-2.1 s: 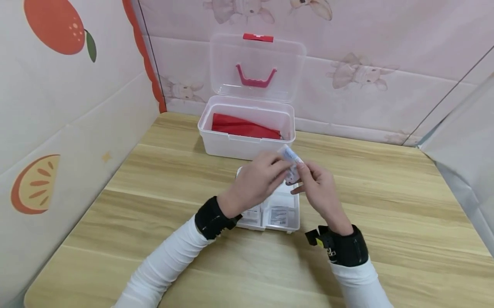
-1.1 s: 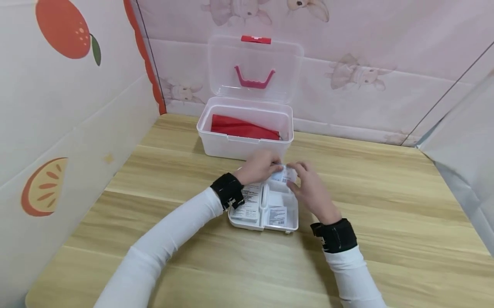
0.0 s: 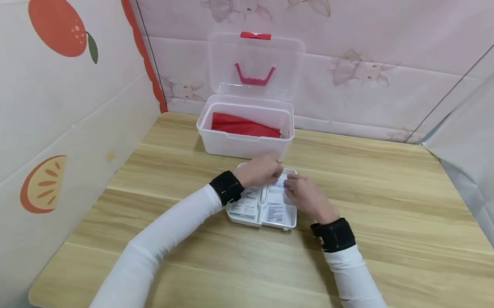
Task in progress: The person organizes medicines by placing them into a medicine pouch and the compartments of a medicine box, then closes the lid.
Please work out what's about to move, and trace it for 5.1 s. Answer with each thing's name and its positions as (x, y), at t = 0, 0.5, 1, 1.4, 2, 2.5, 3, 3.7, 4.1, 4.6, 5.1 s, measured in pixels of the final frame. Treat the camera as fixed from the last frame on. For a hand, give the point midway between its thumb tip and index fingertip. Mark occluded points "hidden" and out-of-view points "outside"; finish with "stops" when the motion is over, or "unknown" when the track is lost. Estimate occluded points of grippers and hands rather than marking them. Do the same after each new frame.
small blue and white medicine packet: (281, 181) (280, 180) (280, 180) (282, 180) (280, 184) (280, 184) (286, 154) (253, 92) (250, 100) (248, 102) (248, 105)
white compartment tray: (262, 197) (262, 197) (262, 197) (262, 197) (262, 197) (261, 202) (260, 175) (229, 102) (230, 107) (229, 109) (230, 111)
left hand: (274, 179) (272, 190) (273, 193) (275, 189) (239, 189) (243, 201) (229, 175) (197, 95) (202, 103) (202, 107) (203, 110)
right hand: (281, 188) (280, 189) (280, 191) (279, 192) (285, 195) (277, 210) (275, 213) (243, 132) stops

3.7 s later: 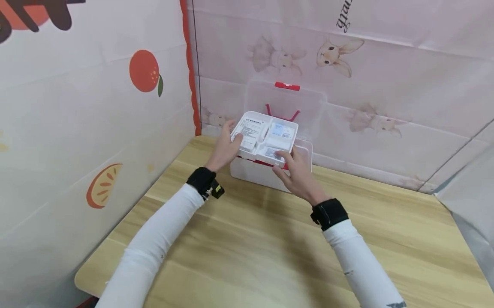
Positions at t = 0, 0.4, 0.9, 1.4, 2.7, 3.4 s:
small blue and white medicine packet: (283, 131) (278, 135) (276, 136) (275, 138) (274, 142) (273, 143)
white compartment tray: (264, 139) (262, 141) (260, 142) (260, 144) (259, 147) (259, 148)
left hand: (236, 127) (237, 133) (236, 135) (236, 138) (234, 142) (237, 147)
right hand: (271, 162) (269, 160) (267, 160) (266, 161) (270, 160) (322, 125)

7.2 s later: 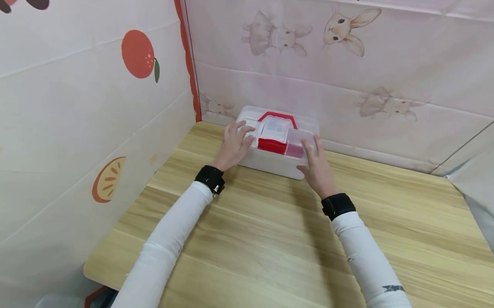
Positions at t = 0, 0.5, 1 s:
white compartment tray: (265, 132) (268, 131) (284, 139)
translucent first aid box with red handle: (275, 144) (278, 143) (297, 151)
left hand: (249, 133) (245, 126) (266, 138)
right hand: (296, 153) (296, 149) (320, 153)

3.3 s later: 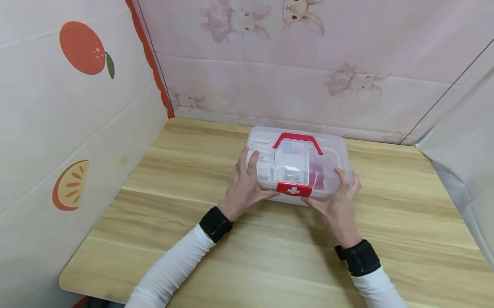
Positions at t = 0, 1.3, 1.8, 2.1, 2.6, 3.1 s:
white compartment tray: (279, 160) (279, 161) (272, 155) (264, 145) (254, 132) (249, 123)
translucent first aid box with red handle: (297, 166) (297, 166) (290, 160) (279, 151) (266, 139) (261, 131)
right hand: (317, 182) (317, 181) (311, 174) (301, 163) (290, 149) (287, 140)

